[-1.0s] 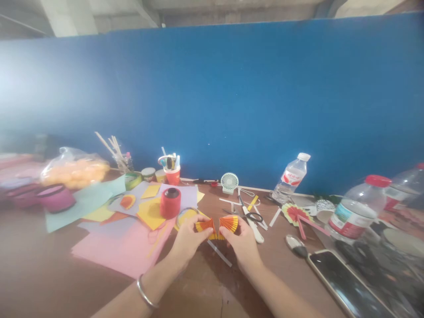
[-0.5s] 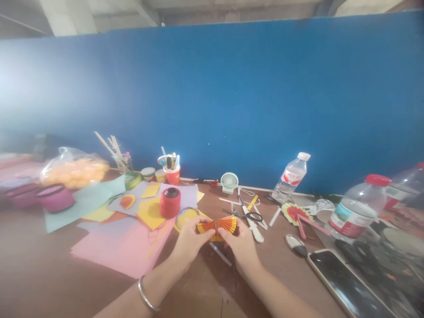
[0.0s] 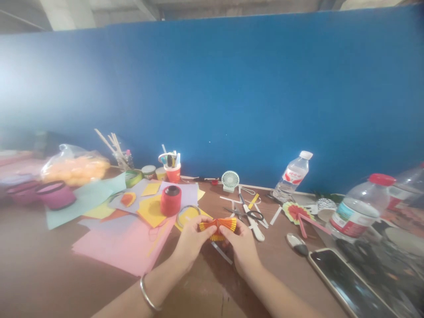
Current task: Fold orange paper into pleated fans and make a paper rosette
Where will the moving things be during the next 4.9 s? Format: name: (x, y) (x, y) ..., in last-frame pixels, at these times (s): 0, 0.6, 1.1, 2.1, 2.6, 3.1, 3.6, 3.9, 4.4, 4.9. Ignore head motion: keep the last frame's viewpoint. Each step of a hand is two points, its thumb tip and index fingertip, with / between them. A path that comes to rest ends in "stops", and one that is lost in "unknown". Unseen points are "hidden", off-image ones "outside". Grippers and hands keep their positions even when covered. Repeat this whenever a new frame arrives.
right hand: (222, 226)/(222, 223) (220, 227)/(221, 223) (222, 226)/(219, 222) (220, 229)/(218, 224) (222, 226)/(220, 219) (220, 227)/(219, 219) (220, 228)/(219, 220) (219, 228)/(219, 220) (220, 228)/(219, 220) (216, 233)/(218, 220)

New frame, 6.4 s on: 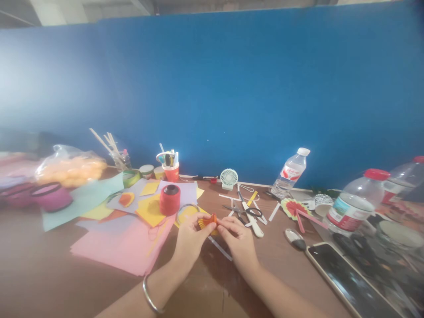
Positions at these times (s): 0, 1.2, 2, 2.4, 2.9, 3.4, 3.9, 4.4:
orange and yellow pleated paper rosette: (211, 223) (217, 230) (217, 224) (217, 221) (216, 222) (218, 224) (216, 230) (217, 228)
left hand: (214, 224)/(211, 219) (223, 241)/(219, 227) (215, 228)/(213, 218) (216, 227)/(214, 217) (216, 227)/(213, 220) (218, 237)/(215, 214) (217, 236)/(217, 223) (211, 232)/(215, 228)
right hand: (220, 227)/(215, 223) (221, 231)/(223, 223) (222, 230)/(220, 226) (222, 229)/(221, 225) (222, 229)/(221, 227) (225, 228)/(222, 229) stops

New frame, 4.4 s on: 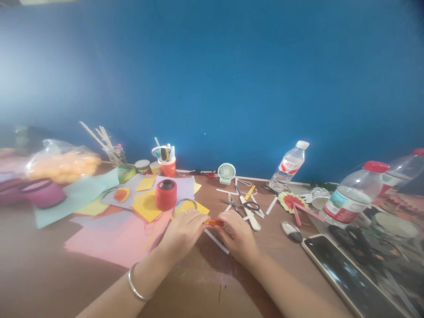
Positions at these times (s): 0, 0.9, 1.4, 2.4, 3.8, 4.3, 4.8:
orange and yellow pleated paper rosette: (213, 223) (213, 216) (215, 214) (216, 214) (212, 208) (213, 205) (214, 205)
left hand: (207, 227)/(211, 222) (209, 225)/(211, 211) (207, 216)/(206, 208) (209, 219)/(208, 209) (208, 216)/(206, 207) (206, 213)/(205, 209) (204, 213)/(205, 217)
right hand: (218, 226)/(215, 225) (218, 224)/(218, 217) (219, 215)/(220, 214) (224, 211)/(221, 210) (215, 222)/(215, 219) stops

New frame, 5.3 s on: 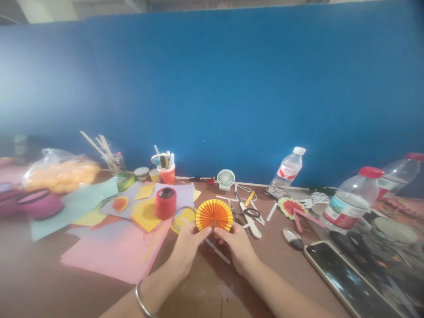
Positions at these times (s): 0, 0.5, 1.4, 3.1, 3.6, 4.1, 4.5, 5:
yellow rectangular paper strip: (145, 192) (145, 192) (145, 192) (145, 192) (145, 192) (145, 192) (145, 196) (168, 221)
left hand: (211, 228)/(212, 226) (214, 233)/(215, 228) (215, 235)/(213, 236) (180, 212)/(184, 214) (141, 208)/(139, 204) (143, 209)/(143, 200) (133, 201)/(134, 198) unknown
right hand: (215, 228)/(216, 226) (215, 229)/(215, 225) (213, 231)/(214, 228) (228, 220)/(228, 211) (227, 219)/(228, 212) (227, 218)/(227, 214) (228, 218)/(227, 215) (227, 221)/(225, 216)

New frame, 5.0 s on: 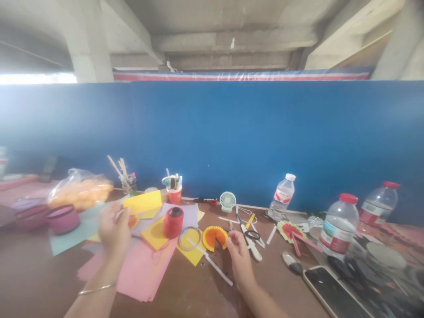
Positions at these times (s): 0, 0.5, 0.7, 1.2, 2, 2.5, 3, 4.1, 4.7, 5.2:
yellow rectangular paper strip: (176, 238) (213, 281) (213, 264) (212, 254) (216, 270) (218, 269) (218, 271) (219, 277) stops
right hand: (231, 240)/(229, 235) (212, 265)/(212, 264) (220, 251)/(217, 248) (226, 246)/(223, 249) (227, 260)/(222, 261) (225, 259)/(220, 260) (225, 258)/(222, 265) (221, 264)/(220, 267) stops

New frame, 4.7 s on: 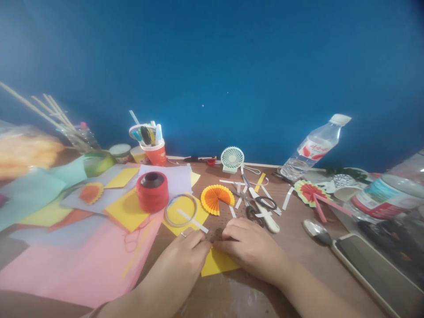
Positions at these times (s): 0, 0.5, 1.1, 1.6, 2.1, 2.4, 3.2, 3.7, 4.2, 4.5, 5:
left hand: (195, 258)/(201, 257) (205, 247)/(212, 254) (197, 251)/(199, 260) (189, 255)/(195, 260) (185, 256)/(200, 251) (183, 271)/(198, 261) (195, 269)/(204, 259) (199, 273)/(210, 254) (201, 272)/(218, 248) (191, 272)/(212, 253) (204, 278)/(213, 252)
right hand: (222, 247)/(221, 249) (225, 243)/(223, 250) (222, 244)/(220, 250) (221, 250)/(211, 249) (217, 253)/(217, 251) (216, 252)/(222, 255) (235, 250)/(232, 257) (240, 248)/(238, 257) (239, 245)/(234, 252) (237, 248)/(237, 255) (235, 247)/(228, 253)

